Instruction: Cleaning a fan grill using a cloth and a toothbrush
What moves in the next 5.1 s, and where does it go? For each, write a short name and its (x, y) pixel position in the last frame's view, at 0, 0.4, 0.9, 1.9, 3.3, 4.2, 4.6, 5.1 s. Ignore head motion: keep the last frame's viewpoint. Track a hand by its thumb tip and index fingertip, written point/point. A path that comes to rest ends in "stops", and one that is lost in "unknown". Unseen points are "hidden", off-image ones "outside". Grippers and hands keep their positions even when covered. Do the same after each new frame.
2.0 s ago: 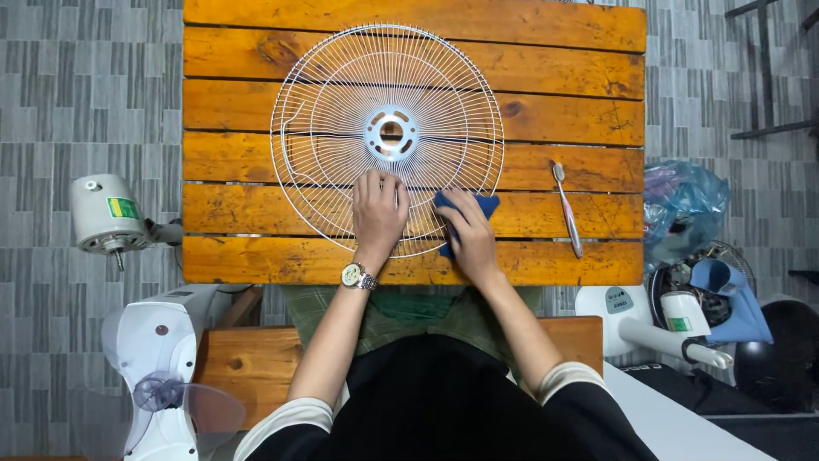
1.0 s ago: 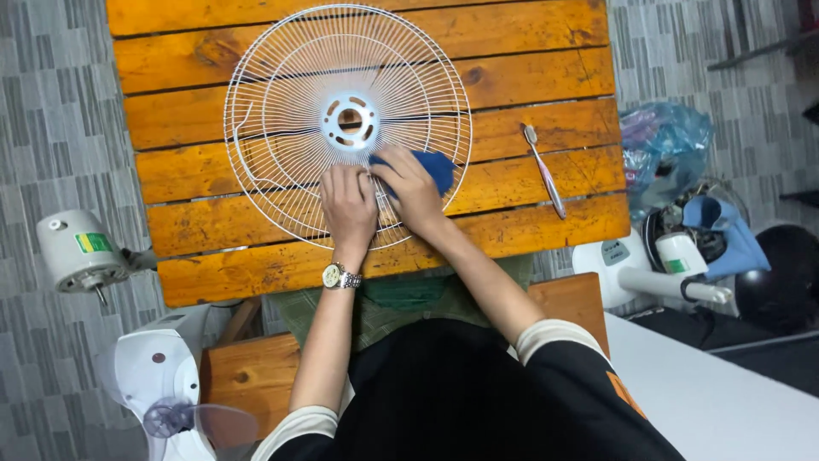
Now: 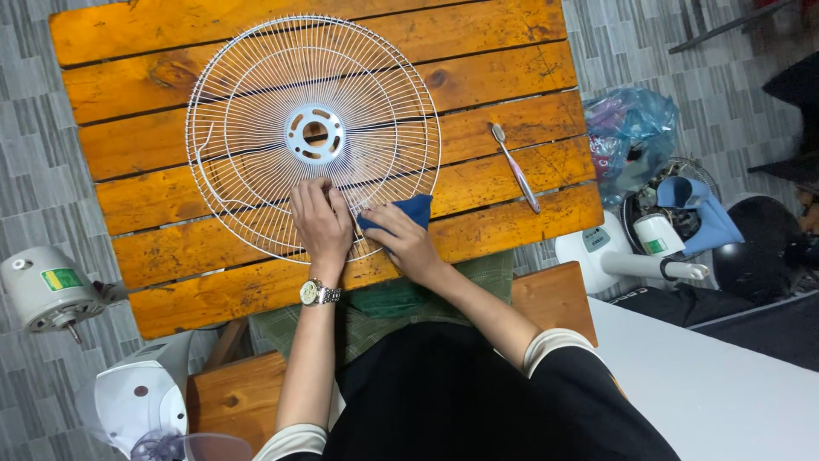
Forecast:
dark blue cloth: (402, 214) (380, 181) (395, 202) (453, 203) (419, 197) (397, 175) (407, 187) (406, 197)
left hand: (332, 191)/(330, 185) (323, 196)/(316, 180) (326, 195)/(317, 179) (356, 214)/(342, 192) (330, 212)/(320, 197) (322, 209)/(318, 197) stops
right hand: (377, 236)/(362, 232) (332, 194)/(321, 184) (357, 218)/(343, 212) (456, 188)/(444, 182) (397, 207)/(385, 199) (360, 194)/(347, 185) (376, 198)/(360, 193) (375, 220)/(357, 216)

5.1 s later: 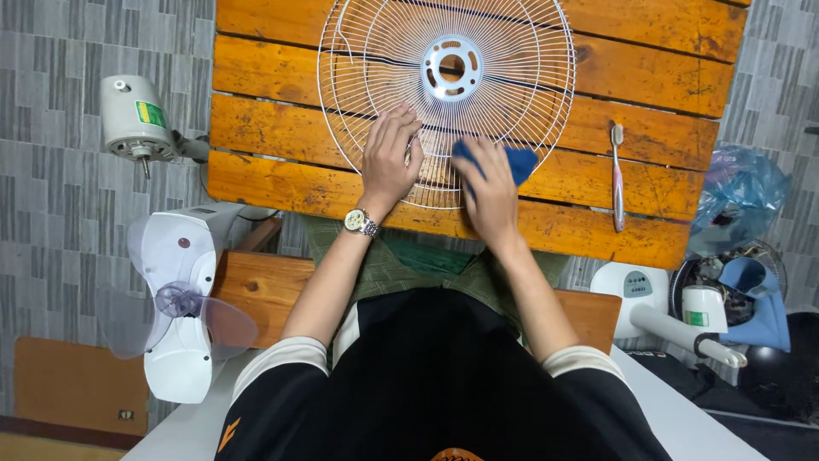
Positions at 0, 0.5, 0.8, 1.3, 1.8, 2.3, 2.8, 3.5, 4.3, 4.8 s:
dark blue cloth: (504, 161) (502, 144) (497, 176) (493, 181) (494, 127) (510, 161) (517, 121) (517, 122) (510, 120) (513, 173)
right hand: (463, 173)/(448, 162) (456, 146)/(444, 134) (456, 187)/(446, 181) (454, 198)/(443, 193) (503, 100)/(495, 75) (500, 161)/(489, 147) (474, 125)/(461, 114) (475, 125)/(460, 110) (464, 122)/(452, 107) (495, 184)/(479, 166)

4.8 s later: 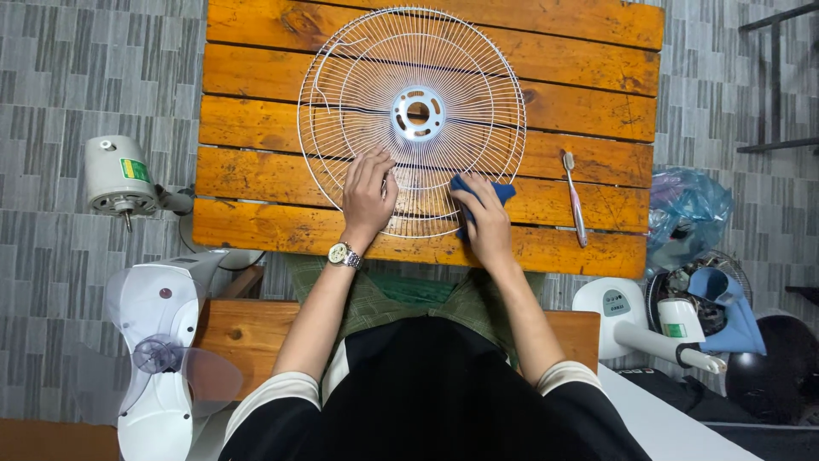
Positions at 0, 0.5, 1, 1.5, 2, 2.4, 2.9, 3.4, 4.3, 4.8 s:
dark blue cloth: (481, 199) (529, 220) (540, 219) (529, 216) (512, 177) (488, 185) (479, 174) (482, 200) (481, 191) (479, 186)
left hand: (393, 175)/(394, 164) (441, 197)/(432, 170) (457, 208)/(447, 173) (438, 222)/(435, 190) (419, 198)/(424, 186) (422, 188)/(425, 181) stops
right hand: (466, 210)/(449, 194) (546, 212)/(544, 200) (561, 209)/(564, 198) (552, 204)/(559, 187) (520, 168)/(527, 146) (458, 197)/(444, 176) (450, 177)/(432, 156) (460, 205)/(446, 189) (457, 199)/(441, 180) (449, 182)/(436, 168)

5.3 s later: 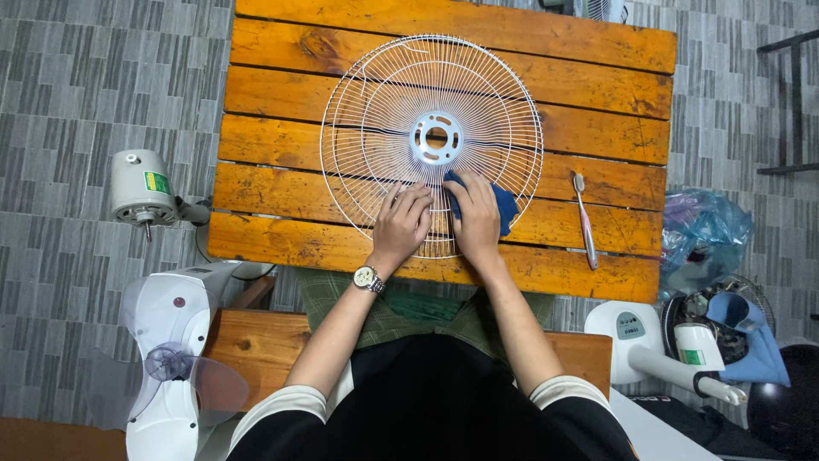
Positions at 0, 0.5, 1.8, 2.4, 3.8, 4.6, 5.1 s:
dark blue cloth: (488, 204) (487, 203) (487, 203) (487, 202) (494, 229) (492, 214) (494, 188)
right hand: (459, 209)/(444, 183) (457, 207)/(444, 184) (456, 201)/(444, 184) (456, 202)/(445, 184) (475, 235)/(464, 223) (475, 227)/(462, 209) (468, 184)/(451, 165)

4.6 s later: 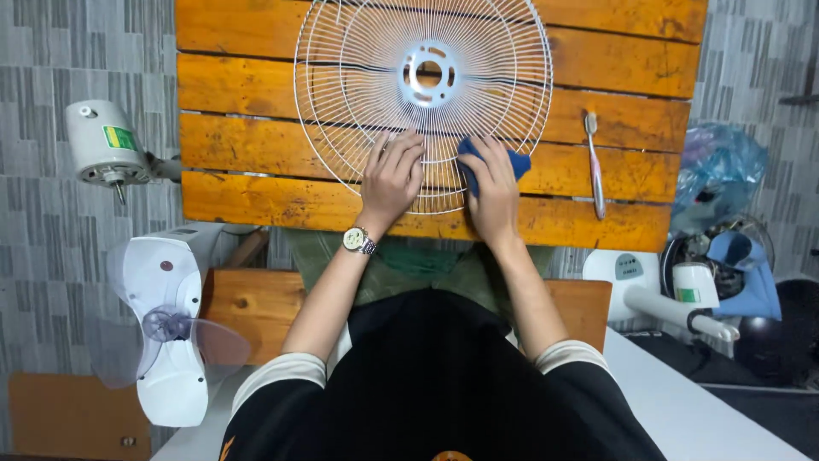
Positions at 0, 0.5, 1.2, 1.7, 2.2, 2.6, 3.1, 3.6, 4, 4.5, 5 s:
white wire fan grill: (426, 78) (431, 76) (427, 76) (428, 75) (428, 75) (427, 75) (426, 74) (426, 75) (428, 75) (423, 76) (396, 93)
dark blue cloth: (493, 163) (495, 132) (498, 135) (504, 176) (506, 137) (509, 170) (502, 149) (496, 117) (513, 176) (521, 176) (534, 175)
left hand: (419, 159)/(425, 150) (420, 156)/(427, 148) (422, 157)/(426, 150) (423, 157)/(426, 150) (421, 156)/(425, 149) (420, 156)/(426, 151) (419, 156)/(425, 148) (418, 156)/(426, 146) (421, 156)/(427, 149) (478, 175)/(472, 136) (431, 208)/(432, 168)
right hand: (473, 177)/(459, 157) (465, 128)/(445, 105) (461, 129)/(445, 109) (495, 169)/(481, 156) (470, 136)/(453, 114) (511, 152)/(498, 139) (483, 152)/(469, 137) (460, 121)/(442, 95) (514, 167)/(502, 156) (528, 168)/(522, 153) (544, 166)/(539, 153)

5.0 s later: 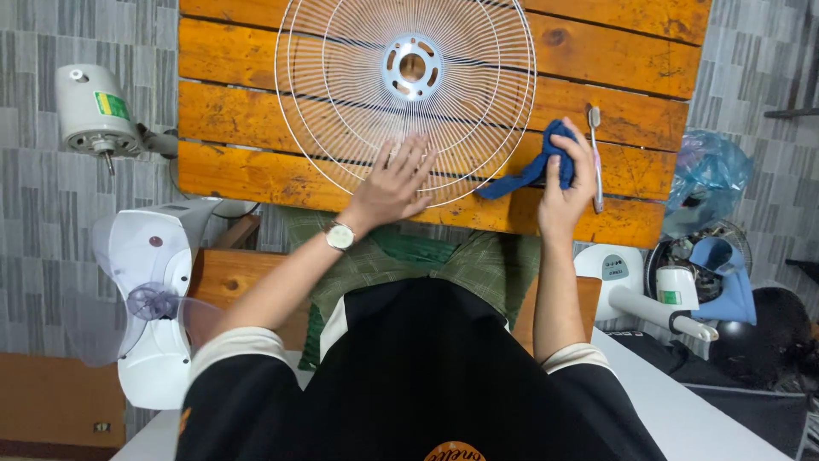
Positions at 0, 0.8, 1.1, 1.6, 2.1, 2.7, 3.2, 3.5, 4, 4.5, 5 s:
white wire fan grill: (409, 72) (407, 60) stops
dark blue cloth: (546, 160) (489, 139) (483, 136) (487, 159) (471, 116) (475, 130) (483, 167) (485, 118) (500, 156) (500, 128) (489, 131)
left hand: (436, 193)/(441, 151) (422, 150)/(408, 119) stops
right hand: (556, 152)/(552, 138) (465, 155)/(448, 135) (459, 145)/(444, 125) (464, 164)/(451, 151) (421, 123)/(409, 96) (440, 121)/(421, 102) (479, 156)/(468, 147) (446, 106)/(433, 97) (496, 144)/(484, 134) (490, 132)/(471, 119) (497, 111)/(485, 96)

